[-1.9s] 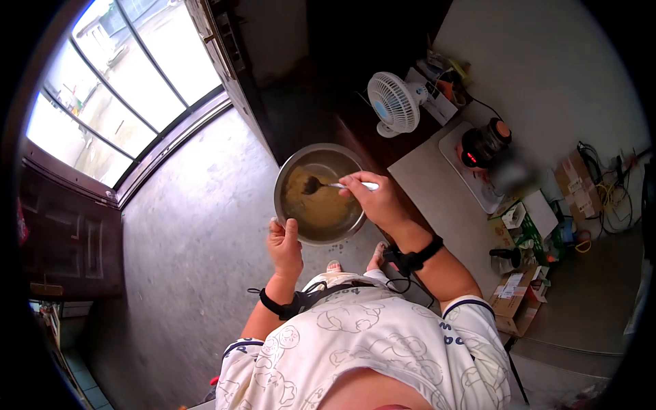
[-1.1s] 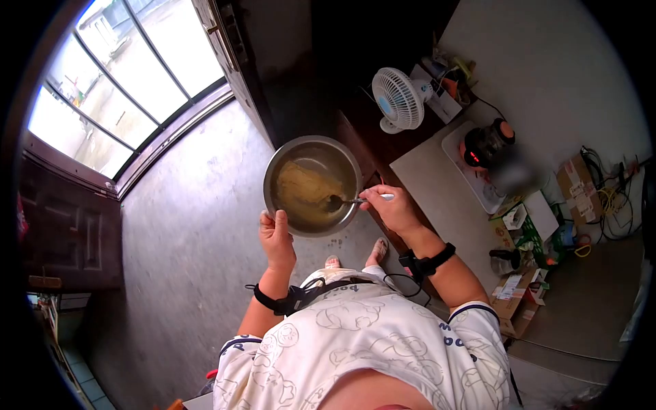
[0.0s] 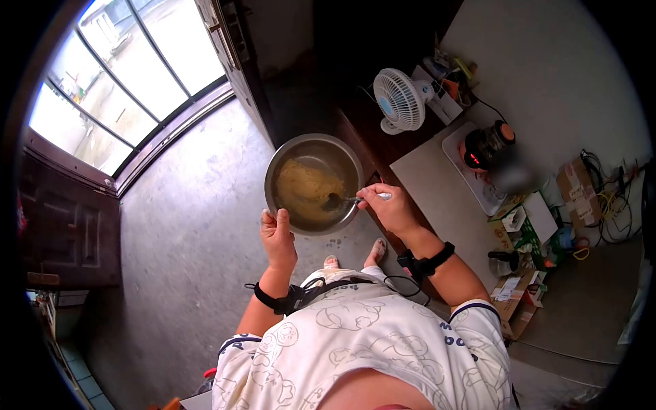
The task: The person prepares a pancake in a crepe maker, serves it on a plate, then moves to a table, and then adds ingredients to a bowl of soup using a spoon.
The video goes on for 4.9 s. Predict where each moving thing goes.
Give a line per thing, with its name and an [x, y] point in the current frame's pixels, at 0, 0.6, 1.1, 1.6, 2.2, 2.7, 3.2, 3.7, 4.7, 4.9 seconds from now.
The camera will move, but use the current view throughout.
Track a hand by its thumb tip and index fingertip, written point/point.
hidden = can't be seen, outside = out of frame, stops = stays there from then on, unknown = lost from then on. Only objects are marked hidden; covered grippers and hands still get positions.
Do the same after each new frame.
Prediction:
metal spoon: [358, 199] [353, 181] [353, 192] [360, 196] [349, 189] [350, 185] [350, 190] [331, 211] [341, 216] [352, 212]
right hand: [363, 187]/[359, 191] [365, 172]/[357, 176] [362, 182]/[356, 187] [370, 187]/[365, 191] [356, 180]/[351, 184] [358, 177]/[354, 181] [359, 189]/[355, 186] [344, 223]/[341, 213] [355, 228]/[353, 220] [363, 209]/[358, 208]

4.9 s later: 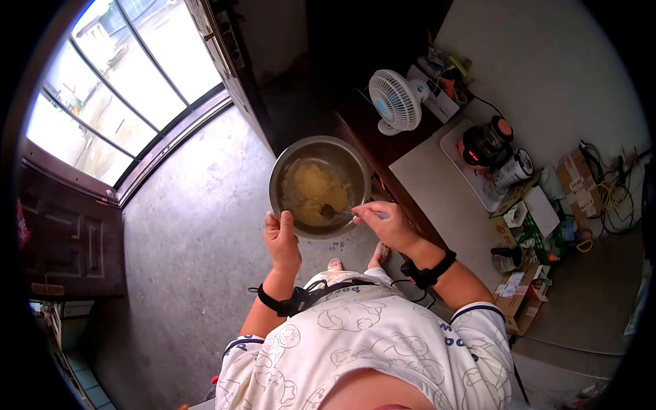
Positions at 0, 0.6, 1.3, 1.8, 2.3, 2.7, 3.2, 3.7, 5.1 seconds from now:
metal spoon: [352, 214] [359, 205] [345, 208] [331, 212] [328, 211] [340, 194] [328, 204] [352, 204] [350, 204]
right hand: [362, 211]/[357, 210] [370, 196]/[364, 199] [358, 200]/[353, 200] [346, 207]/[341, 205] [345, 207]/[340, 205] [351, 196]/[349, 191] [342, 222]/[339, 212] [361, 199]/[355, 198] [358, 198]/[354, 199]

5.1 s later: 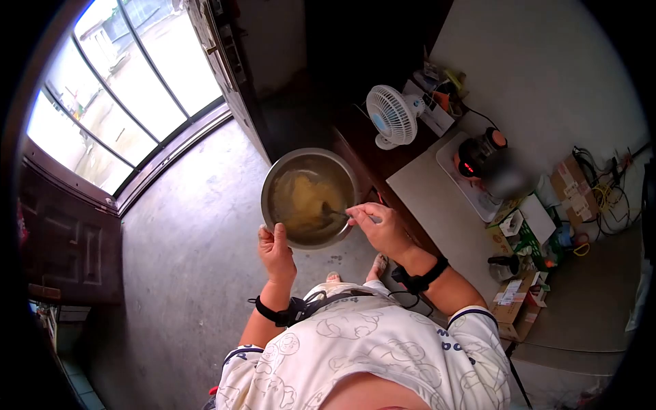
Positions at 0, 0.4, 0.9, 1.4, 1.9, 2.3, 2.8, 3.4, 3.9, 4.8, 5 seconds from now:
metal spoon: [348, 215] [355, 214] [353, 212] [352, 213] [352, 210] [355, 217] [358, 212] [340, 216] [345, 205] [348, 208] [341, 196]
right hand: [356, 209]/[352, 210] [360, 209]/[354, 210] [359, 205]/[353, 208] [358, 209]/[352, 209] [360, 204]/[354, 206] [363, 209]/[357, 211] [363, 207]/[356, 208] [344, 210]/[338, 209] [346, 195]/[339, 197] [355, 200]/[350, 203] [352, 190]/[345, 193]

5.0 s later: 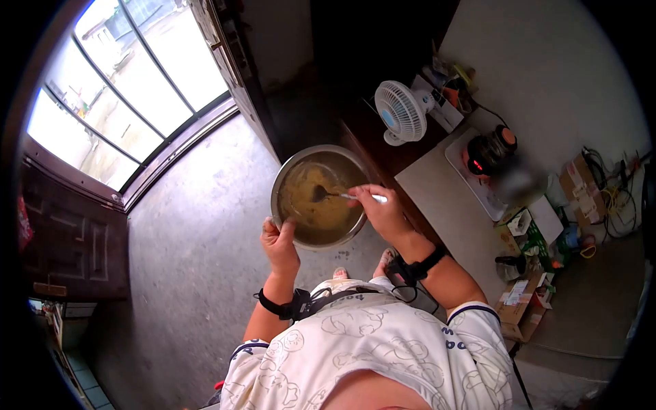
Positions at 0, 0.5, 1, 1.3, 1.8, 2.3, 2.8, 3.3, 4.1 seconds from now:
metal spoon: [348, 196] [344, 202] [351, 215] [331, 223] [348, 221] [363, 214] [354, 218] [350, 209] [353, 194]
right hand: [360, 189]/[353, 192] [356, 195]/[350, 199] [361, 220]/[360, 214] [352, 230]/[350, 225] [361, 228]/[361, 224] [368, 212]/[363, 213] [365, 216]/[359, 214] [363, 207]/[357, 206] [363, 195]/[358, 193]

